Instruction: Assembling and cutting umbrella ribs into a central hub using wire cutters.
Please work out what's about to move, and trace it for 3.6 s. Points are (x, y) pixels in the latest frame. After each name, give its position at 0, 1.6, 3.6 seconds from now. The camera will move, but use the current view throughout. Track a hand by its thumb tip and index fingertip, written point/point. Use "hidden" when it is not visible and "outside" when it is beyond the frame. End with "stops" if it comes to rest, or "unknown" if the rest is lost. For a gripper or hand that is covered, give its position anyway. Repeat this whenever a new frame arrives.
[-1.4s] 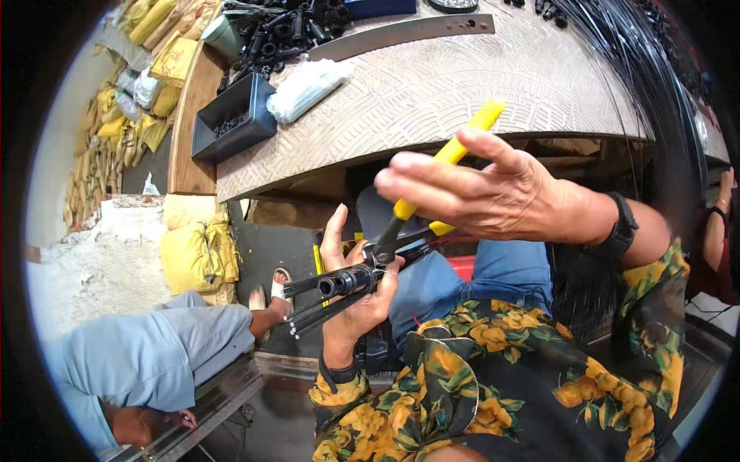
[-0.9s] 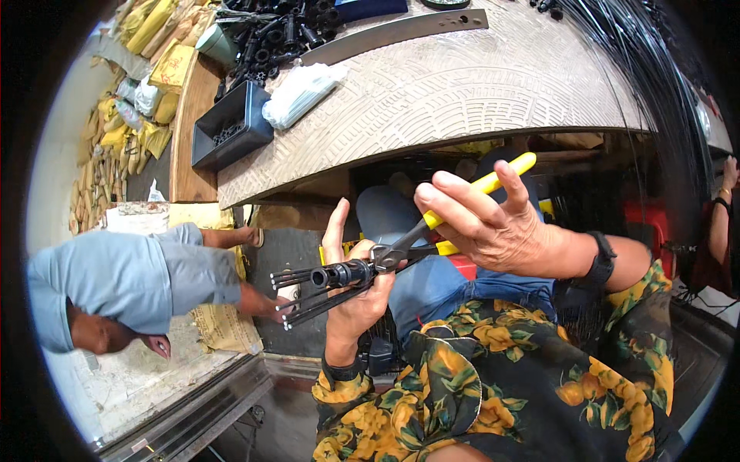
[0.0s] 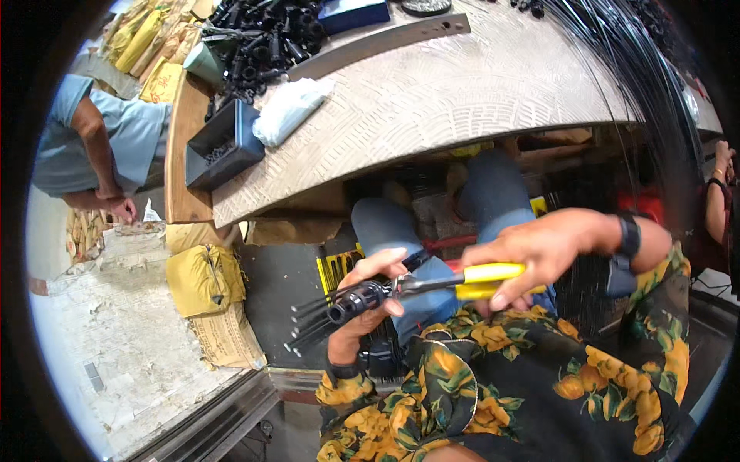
yellow-handled wire cutters: (468, 281) (430, 237) outside
black umbrella hub with ribs: (356, 303) (323, 268) (358, 249)
left hand: (402, 311)/(391, 255) (322, 296)/(362, 248) (349, 256)/(388, 216)
right hand: (490, 297)/(458, 273) (458, 262)/(441, 236) (432, 5)/(442, 4)

